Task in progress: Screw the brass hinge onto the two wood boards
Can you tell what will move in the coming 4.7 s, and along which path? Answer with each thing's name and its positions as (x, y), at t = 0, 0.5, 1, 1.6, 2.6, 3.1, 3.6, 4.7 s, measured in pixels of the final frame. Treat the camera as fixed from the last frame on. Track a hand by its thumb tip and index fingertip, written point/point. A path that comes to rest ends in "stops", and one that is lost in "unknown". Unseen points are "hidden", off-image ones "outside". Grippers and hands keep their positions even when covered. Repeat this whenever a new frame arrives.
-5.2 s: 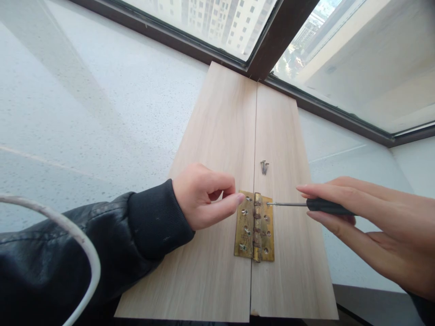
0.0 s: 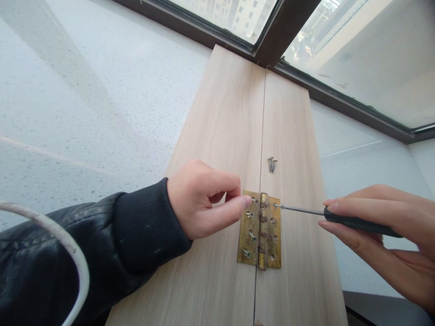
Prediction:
black-handled screwdriver: hidden hidden (342, 212) (340, 216) hidden hidden (332, 215) hidden

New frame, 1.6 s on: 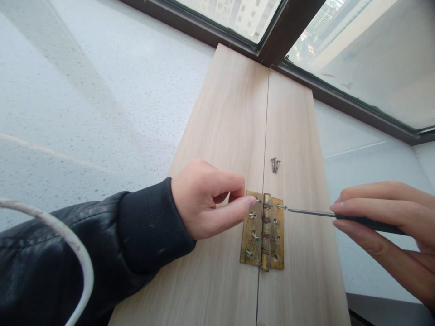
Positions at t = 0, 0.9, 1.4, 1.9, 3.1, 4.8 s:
black-handled screwdriver: (345, 218) hidden hidden (336, 217) hidden (344, 218)

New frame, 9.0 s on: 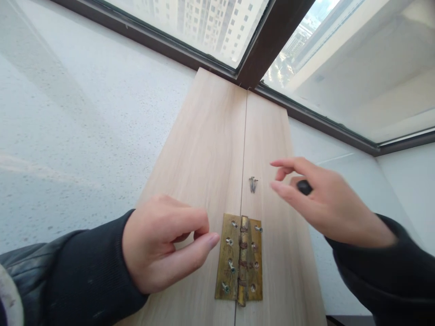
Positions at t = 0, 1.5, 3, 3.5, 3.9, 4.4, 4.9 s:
black-handled screwdriver: (304, 187) (274, 195) (302, 207) outside outside (279, 238) (284, 248)
small metal screw: (256, 185) (249, 195) (272, 201) (308, 302) (285, 296) (250, 232) (254, 240)
small metal screw: hidden hidden (226, 166) (199, 180) (184, 213) (186, 216) (186, 219)
small metal screw: (251, 185) hidden hidden hidden (187, 223) (186, 227) (188, 230)
left hand: (207, 226)/(191, 251) (240, 187)/(237, 185) (231, 165)/(220, 162) (196, 180)/(188, 181) (179, 212)/(181, 212) (181, 215)/(186, 216) (181, 217)/(186, 219)
right hand: (259, 183)/(260, 170) (242, 186)/(246, 189) (268, 197)/(271, 197) (318, 299)/(314, 310) (295, 283)/(280, 283) (241, 227)/(250, 221) (246, 239)/(247, 229)

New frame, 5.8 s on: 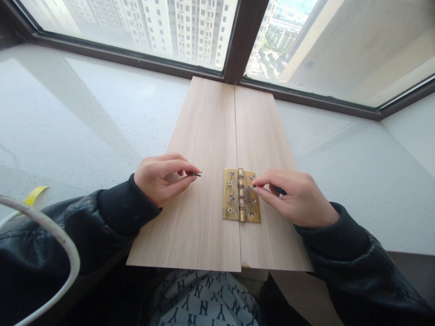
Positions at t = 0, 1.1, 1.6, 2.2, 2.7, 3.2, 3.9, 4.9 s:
black-handled screwdriver: (277, 190) (275, 189) (274, 190) hidden hidden (293, 204) (286, 205) (284, 202)
small metal screw: (197, 175) (197, 176) (197, 177) (211, 200) (228, 229) (259, 203) (256, 200) (256, 201)
left hand: (192, 171)/(198, 175) (194, 171)/(198, 175) (195, 172)/(197, 177) (218, 237)/(198, 249) (222, 241)/(199, 247) (221, 242)/(202, 246) (223, 242)/(202, 245) (218, 240)/(200, 245)
right hand: (248, 187)/(253, 188) (247, 186)/(252, 187) (246, 187)/(253, 189) (200, 254)/(229, 258) (240, 226)/(232, 244) (270, 197)/(263, 206) (266, 194)/(254, 202) (264, 197)/(259, 204)

